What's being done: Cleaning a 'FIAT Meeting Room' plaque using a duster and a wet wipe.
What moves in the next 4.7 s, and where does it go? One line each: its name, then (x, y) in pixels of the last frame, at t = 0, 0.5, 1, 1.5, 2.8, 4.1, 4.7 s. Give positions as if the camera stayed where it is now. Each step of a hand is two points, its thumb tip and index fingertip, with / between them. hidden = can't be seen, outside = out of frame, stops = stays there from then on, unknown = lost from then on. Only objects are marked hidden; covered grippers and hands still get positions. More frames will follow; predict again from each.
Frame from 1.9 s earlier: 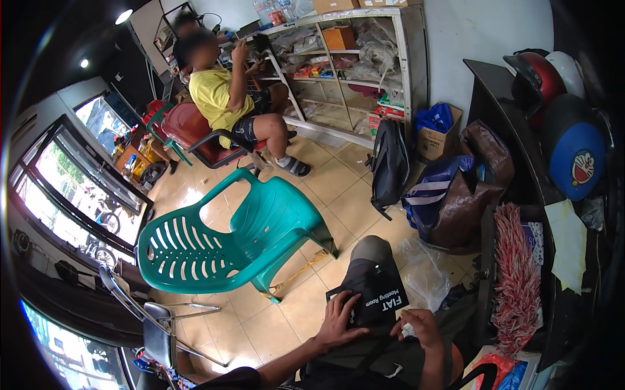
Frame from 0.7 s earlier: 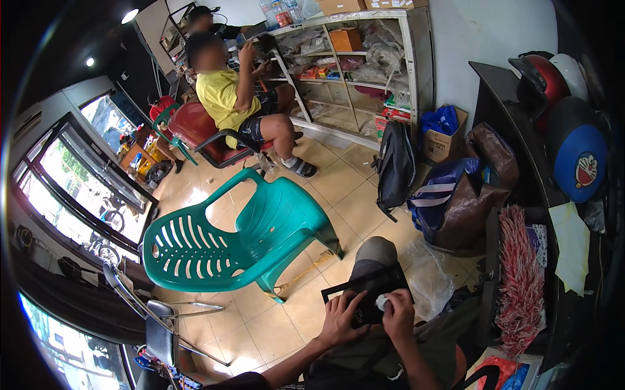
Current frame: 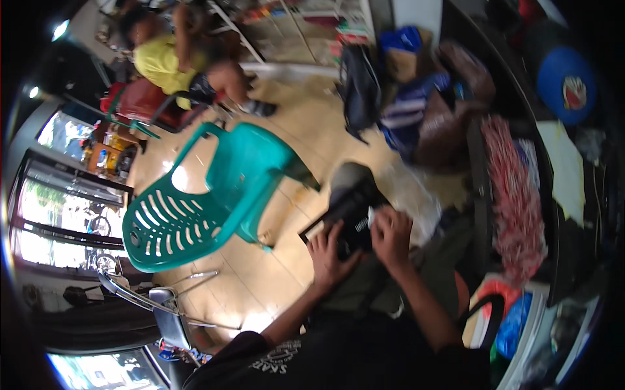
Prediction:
crumpled white wet wipe: (374, 214) (368, 219) (364, 220) (361, 225) (358, 208) stops
right hand: (374, 222)/(376, 219) (372, 230)/(372, 221) (368, 213)/(369, 205) (361, 233)/(360, 226) (359, 223)/(355, 209) (358, 226)/(362, 206) (350, 231)/(358, 204)

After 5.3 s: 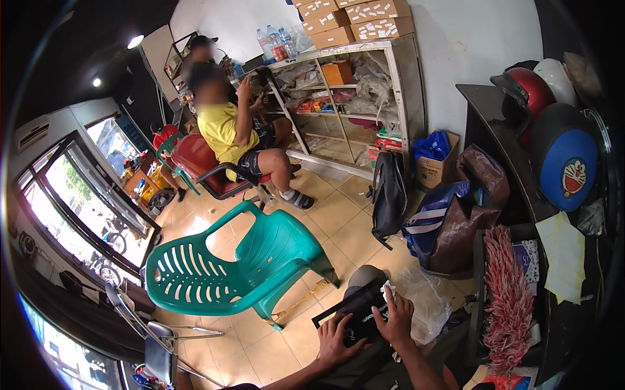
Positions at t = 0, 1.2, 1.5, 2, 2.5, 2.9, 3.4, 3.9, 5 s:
black FIAT Meeting Room plaque: (355, 311) (353, 313) (355, 312) (352, 312) (353, 311) (353, 312) (352, 311) (341, 314) (347, 309)
crumpled white wet wipe: (387, 290) (385, 291) (388, 289) (384, 290) (386, 291) (386, 291) (385, 288) (352, 304) (366, 300)
left hand: (365, 341)/(349, 315) (364, 342)/(349, 315) (364, 342)/(349, 316) (365, 342)/(349, 315) (366, 340)/(350, 315) (366, 340)/(350, 315) (365, 339)/(351, 313) (355, 338)/(326, 311) (359, 338)/(337, 313)
right hand: (374, 309)/(388, 286) (373, 310)/(387, 287) (375, 309)/(389, 287) (373, 310)/(386, 287) (375, 310)/(388, 287) (375, 310)/(388, 287) (373, 307)/(386, 285) (347, 322)/(348, 310) (363, 313)/(362, 301)

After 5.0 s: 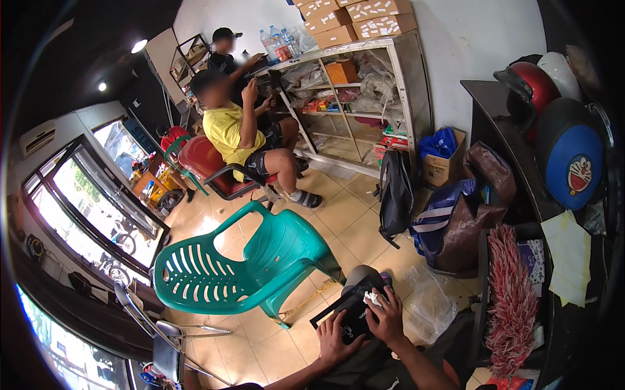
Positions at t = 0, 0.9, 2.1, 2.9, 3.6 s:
black FIAT Meeting Room plaque: (353, 308) (335, 310) (344, 307) stops
crumpled white wet wipe: (372, 298) (348, 309) (357, 302) stops
left hand: (364, 337)/(343, 312) (352, 339)/(326, 317) (359, 336)/(337, 312) stops
right hand: (369, 312)/(367, 300) (348, 324)/(343, 312) (356, 317)/(352, 307) stops

